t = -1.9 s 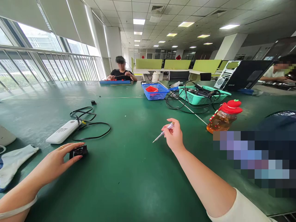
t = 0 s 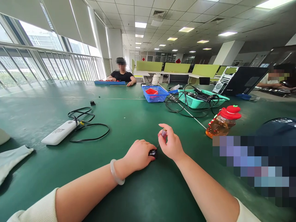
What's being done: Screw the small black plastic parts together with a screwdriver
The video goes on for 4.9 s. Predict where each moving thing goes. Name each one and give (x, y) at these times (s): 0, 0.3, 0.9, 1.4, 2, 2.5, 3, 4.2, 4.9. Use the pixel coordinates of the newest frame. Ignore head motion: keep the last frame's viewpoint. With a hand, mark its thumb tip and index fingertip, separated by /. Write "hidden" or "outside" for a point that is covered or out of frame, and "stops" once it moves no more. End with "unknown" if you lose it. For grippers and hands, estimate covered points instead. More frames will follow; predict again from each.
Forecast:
small black plastic part: (152, 153) (148, 149) (146, 146) (146, 146) (148, 145) (146, 144) stops
slim silver screwdriver: (163, 137) (158, 137) (157, 146) (154, 151) (155, 156) (154, 156) (154, 157) (156, 154) (159, 143)
left hand: (154, 158)/(157, 152) (152, 155)/(153, 145) (151, 150)/(151, 147) (150, 150)/(152, 144) (148, 149)/(152, 143) (147, 147)/(150, 141) stops
right hand: (160, 135)/(159, 126) (157, 137)/(154, 130) (153, 148)/(152, 144) (150, 151)/(149, 152) (147, 156)/(154, 163) (145, 154)/(152, 162) (144, 154)/(153, 162) (146, 150)/(155, 159) (156, 135)/(156, 145)

